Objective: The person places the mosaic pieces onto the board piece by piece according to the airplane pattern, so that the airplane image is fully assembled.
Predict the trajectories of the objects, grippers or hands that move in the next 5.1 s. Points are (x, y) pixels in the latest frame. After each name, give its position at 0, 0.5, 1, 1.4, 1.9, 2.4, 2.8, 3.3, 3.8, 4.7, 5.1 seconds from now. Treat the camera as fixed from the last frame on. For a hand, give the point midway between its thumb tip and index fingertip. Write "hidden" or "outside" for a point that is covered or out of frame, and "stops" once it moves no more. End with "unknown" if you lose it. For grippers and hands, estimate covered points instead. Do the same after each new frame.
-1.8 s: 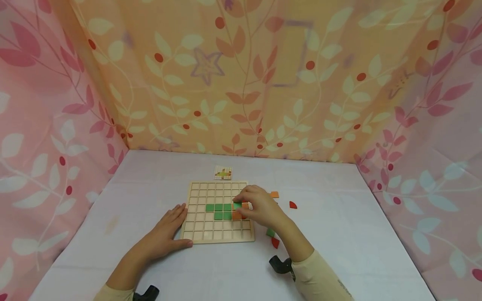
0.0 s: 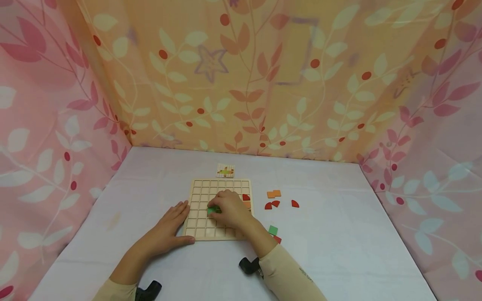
right hand: (207, 213) (207, 214) (206, 215) (206, 214) (206, 214) (206, 215) (210, 207) (237, 204) (263, 213) (269, 225) (270, 231)

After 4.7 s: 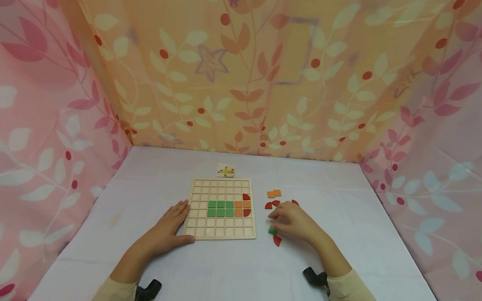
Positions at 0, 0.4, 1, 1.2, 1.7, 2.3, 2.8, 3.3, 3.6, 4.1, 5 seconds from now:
green square tile: (273, 231) (272, 230) (272, 228) (272, 226) (273, 225) (273, 220) (269, 215) (259, 208) (249, 205) (232, 204) (207, 207)
right hand: (269, 225) (269, 230) (269, 230) (269, 228) (271, 228) (271, 223) (267, 219) (256, 211) (246, 207) (229, 206) (203, 209)

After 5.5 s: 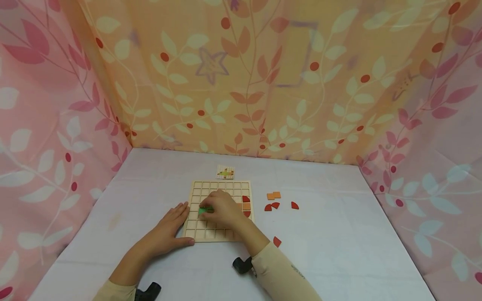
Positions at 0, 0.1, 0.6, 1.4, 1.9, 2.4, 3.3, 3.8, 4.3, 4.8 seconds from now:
right hand: (198, 213) (198, 213) (198, 215) (197, 217) (196, 211) (216, 205) (262, 204) (267, 203) (267, 208) (268, 209)

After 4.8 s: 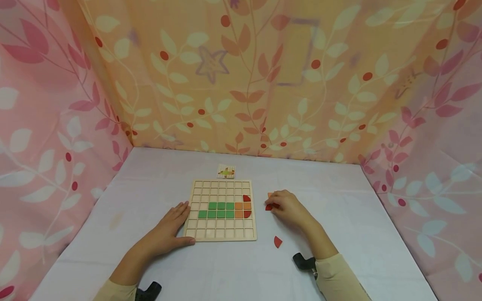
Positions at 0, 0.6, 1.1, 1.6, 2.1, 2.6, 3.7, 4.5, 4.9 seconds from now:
red quarter-circle tile: (268, 207) (269, 208) (266, 204) (257, 198) (242, 196) (223, 198) (203, 206) stops
right hand: (268, 209) (268, 209) (266, 206) (256, 200) (240, 198) (220, 200) (200, 207) stops

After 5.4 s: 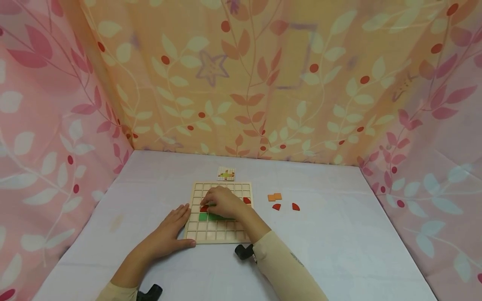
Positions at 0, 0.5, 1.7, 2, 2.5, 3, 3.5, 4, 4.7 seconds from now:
right hand: (202, 208) (218, 199) (276, 202) (278, 203) (278, 205) (277, 208) (276, 208) (276, 208) (272, 203)

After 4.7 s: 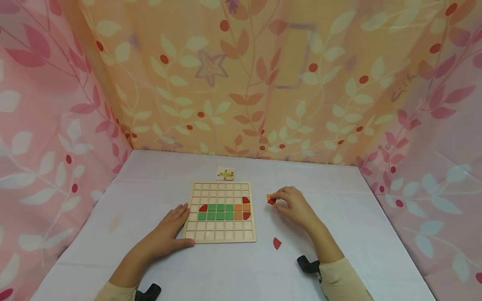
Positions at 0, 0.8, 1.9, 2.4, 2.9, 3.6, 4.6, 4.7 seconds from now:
red quarter-circle tile: (271, 201) (234, 200) (195, 214) stops
right hand: (271, 203) (233, 201) (193, 214) (191, 217) (190, 218) (189, 218) (210, 204) (218, 202)

